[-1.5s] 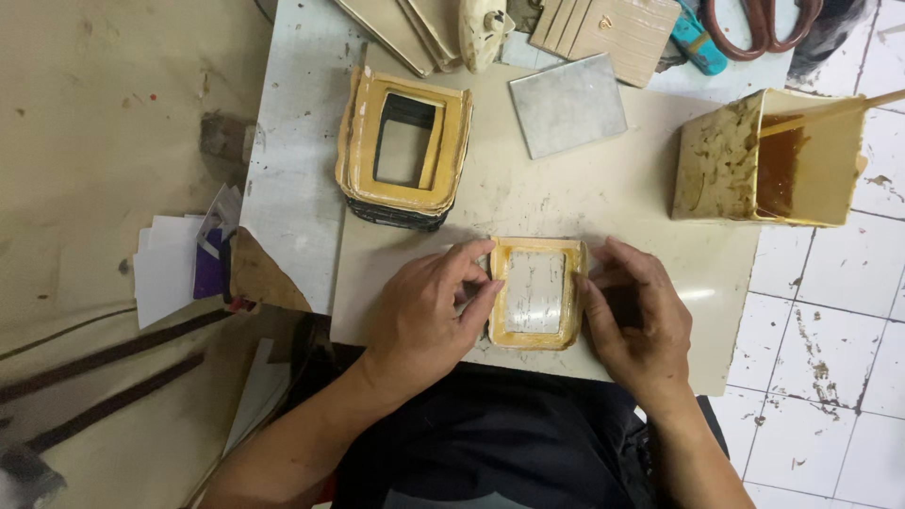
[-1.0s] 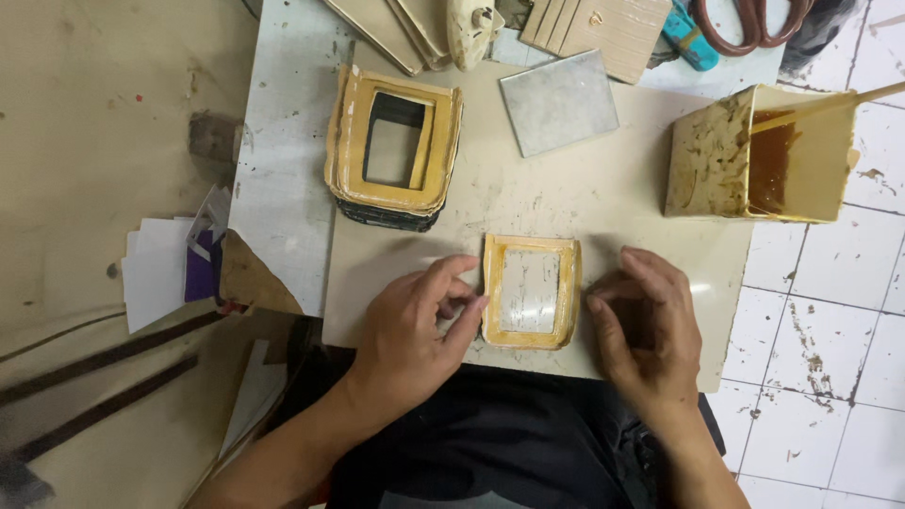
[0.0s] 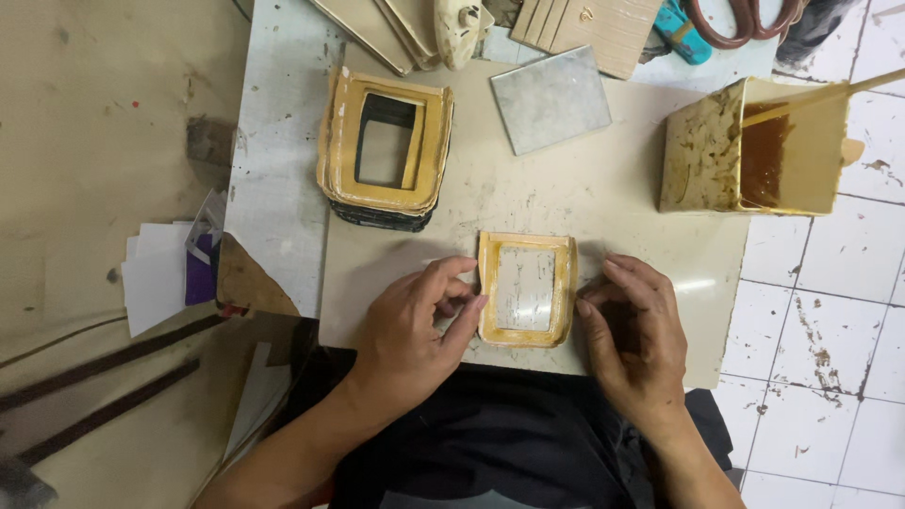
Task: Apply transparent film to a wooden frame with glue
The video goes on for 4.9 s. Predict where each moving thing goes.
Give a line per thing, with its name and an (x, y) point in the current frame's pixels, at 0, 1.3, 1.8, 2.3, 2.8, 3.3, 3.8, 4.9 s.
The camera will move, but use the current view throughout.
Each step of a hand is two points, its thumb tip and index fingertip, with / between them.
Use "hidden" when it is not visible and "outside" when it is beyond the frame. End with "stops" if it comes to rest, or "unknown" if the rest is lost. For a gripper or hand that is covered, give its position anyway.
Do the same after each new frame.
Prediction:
stack of transparent film sheets: (550, 100) (550, 100) (550, 100) (569, 102) (563, 114) (568, 113) (574, 124) (578, 127)
left hand: (480, 301)/(472, 271) (474, 292)/(475, 261) (486, 220)/(484, 203) (565, 151)/(540, 78) (559, 167)/(540, 110) (561, 157)/(545, 125) (554, 120)/(581, 119) (563, 165)/(599, 83)
right hand: (588, 307)/(611, 270) (591, 304)/(604, 270) (629, 293)/(658, 257) (630, 290)/(652, 251) (628, 292)/(650, 252) (622, 292)/(646, 249) (623, 292)/(645, 250) (578, 240)/(646, 171)

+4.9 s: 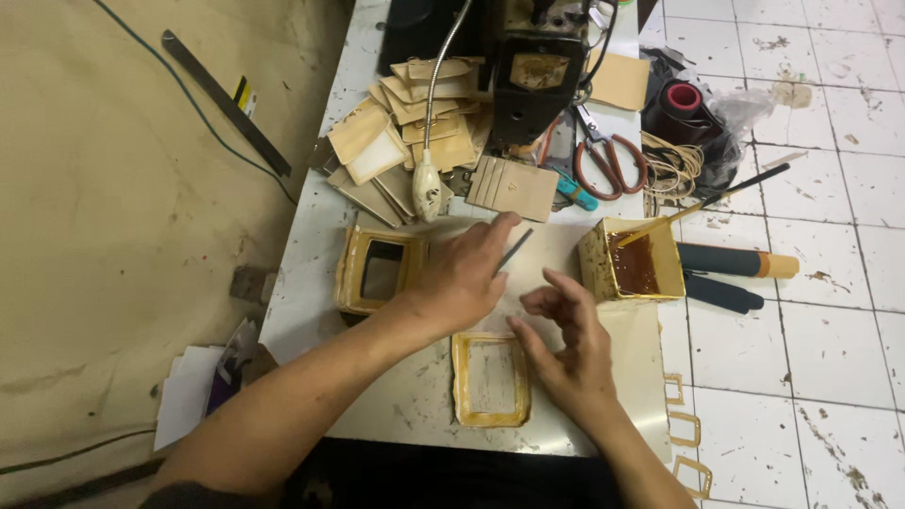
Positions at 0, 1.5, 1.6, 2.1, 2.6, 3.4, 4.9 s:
stack of transparent film sheets: (511, 253) (522, 282) (522, 282) (505, 263) (499, 230) stops
single transparent film sheet: hidden hidden hidden hidden hidden (494, 410) (492, 378)
left hand: (504, 278)/(516, 226) (518, 287)/(518, 276) (521, 287)/(518, 278) (482, 250)/(480, 253) (500, 243)/(502, 255) (468, 423)/(468, 433) (470, 377)/(449, 399)
right hand: (517, 325)/(549, 274) (526, 294)/(570, 239) (525, 296)/(569, 239) (558, 290)/(597, 250) (648, 339)/(728, 308) (528, 432)/(576, 372) (522, 373)/(552, 322)

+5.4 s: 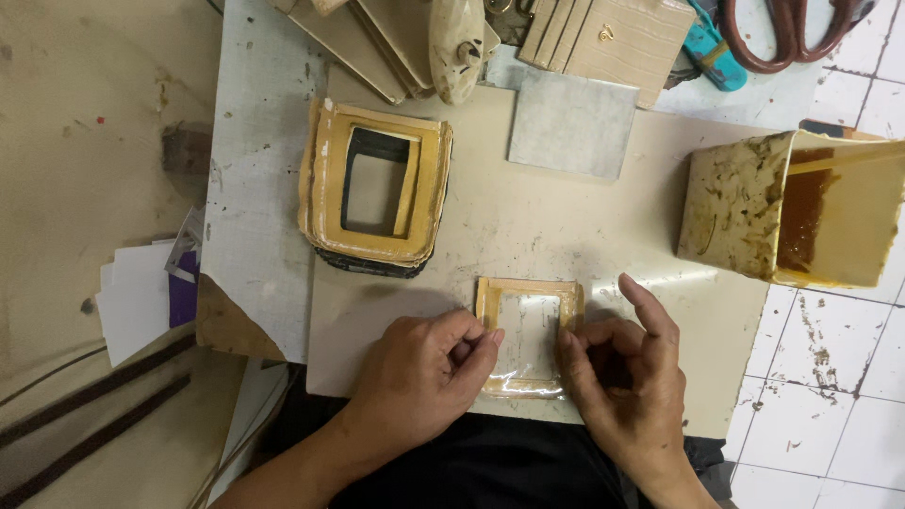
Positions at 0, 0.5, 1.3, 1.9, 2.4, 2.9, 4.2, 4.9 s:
single transparent film sheet: (529, 346) (529, 345) (529, 338) (530, 338) (524, 350) (524, 350) (546, 359) (546, 359)
left hand: (498, 339)/(466, 365) (500, 340)/(472, 363) (502, 340)/(470, 365) (503, 339)/(475, 360) (491, 340)/(488, 298) (497, 341)/(498, 297) (516, 335)/(551, 291) (499, 333)/(528, 291)
right hand: (567, 342)/(630, 277) (564, 342)/(628, 277) (562, 339)/(626, 274) (562, 342)/(623, 270) (568, 315)/(651, 246) (533, 298)/(614, 219) (569, 295)/(638, 223) (579, 301)/(639, 228)

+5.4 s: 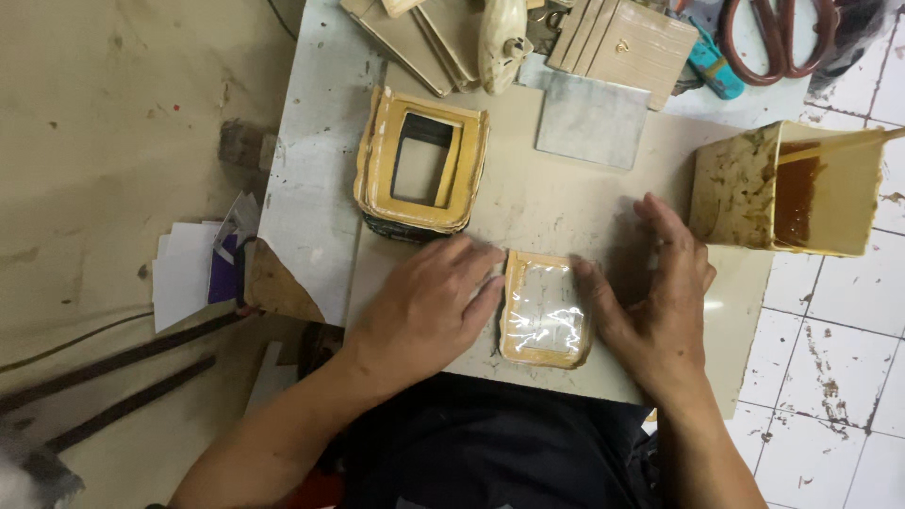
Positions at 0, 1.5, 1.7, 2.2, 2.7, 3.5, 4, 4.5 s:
tan rectangular window frame: (547, 310) (545, 306) (550, 308) (550, 305) (550, 304) (606, 299) (568, 319) (555, 315)
single transparent film sheet: (547, 311) (543, 309) (548, 311) (550, 306) (553, 304) (562, 315) (568, 321) (554, 316)
left hand: (498, 282)/(502, 260) (504, 377)/(519, 351) (506, 380)/(519, 351) (558, 386)/(561, 361) (566, 380)/(580, 351) (588, 374)/(586, 372) (491, 366)/(487, 351) (510, 327)/(523, 289)
right hand: (579, 269)/(649, 201) (534, 350)/(560, 252) (563, 358)/(592, 257) (578, 349)/(603, 254) (590, 334)/(611, 237) (682, 278)/(710, 226) (640, 322)/(677, 274) (605, 318)/(640, 270)

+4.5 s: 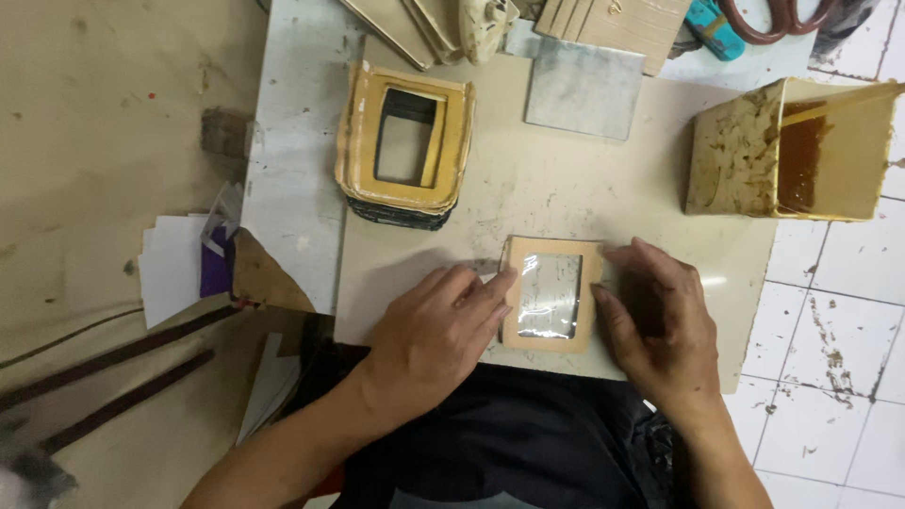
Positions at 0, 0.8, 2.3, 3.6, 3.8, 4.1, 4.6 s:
tan rectangular window frame: (550, 294) (551, 294) (556, 299) (517, 301) (519, 301) stops
single transparent film sheet: (549, 296) (553, 294) (555, 300) (499, 287) (499, 286) (514, 292) (521, 292)
left hand: (503, 308)/(515, 268) (538, 300)/(546, 272) (557, 273)/(537, 260) (525, 355)/(534, 315) stops
right hand: (601, 295)/(636, 243) (596, 312)/(630, 250) (618, 310)/(663, 255) (540, 307)/(508, 278) (537, 304)/(514, 279) (559, 295)/(567, 253) (558, 289)/(582, 231)

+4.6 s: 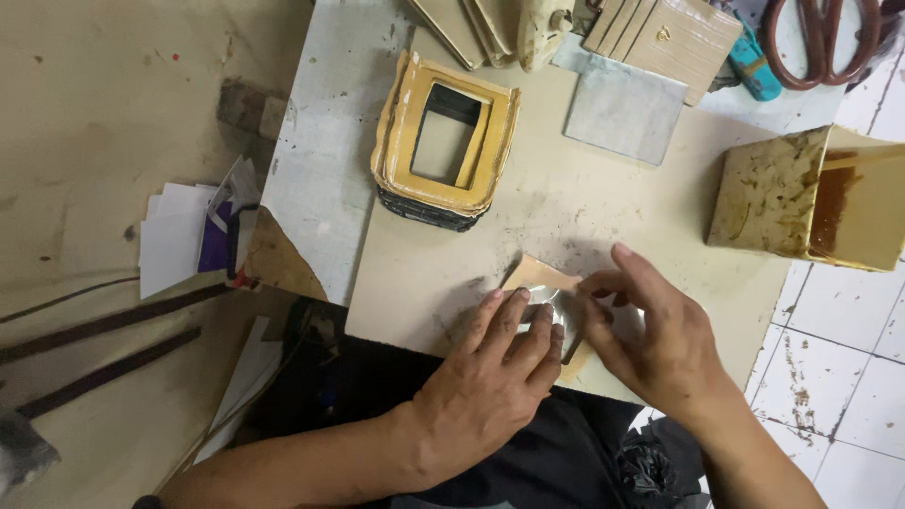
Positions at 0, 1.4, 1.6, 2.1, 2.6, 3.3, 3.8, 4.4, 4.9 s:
tan rectangular window frame: (547, 312) (563, 284) (557, 283) (551, 280) stops
single transparent film sheet: (546, 305) (574, 277) (557, 281) (551, 280) stops
left hand: (545, 370)/(557, 332) (556, 294)/(559, 289) (565, 341)/(562, 329) (552, 362)/(564, 344) (554, 365)/(564, 348) (550, 375)/(564, 352) (550, 386)/(559, 363) stops
right hand: (583, 306)/(623, 253) (620, 320)/(661, 257) (602, 315)/(642, 260) (605, 307)/(634, 259) (595, 303)/(625, 251) (588, 302)/(621, 248) (580, 302)/(621, 247) (571, 313)/(615, 249) (570, 316)/(636, 235)

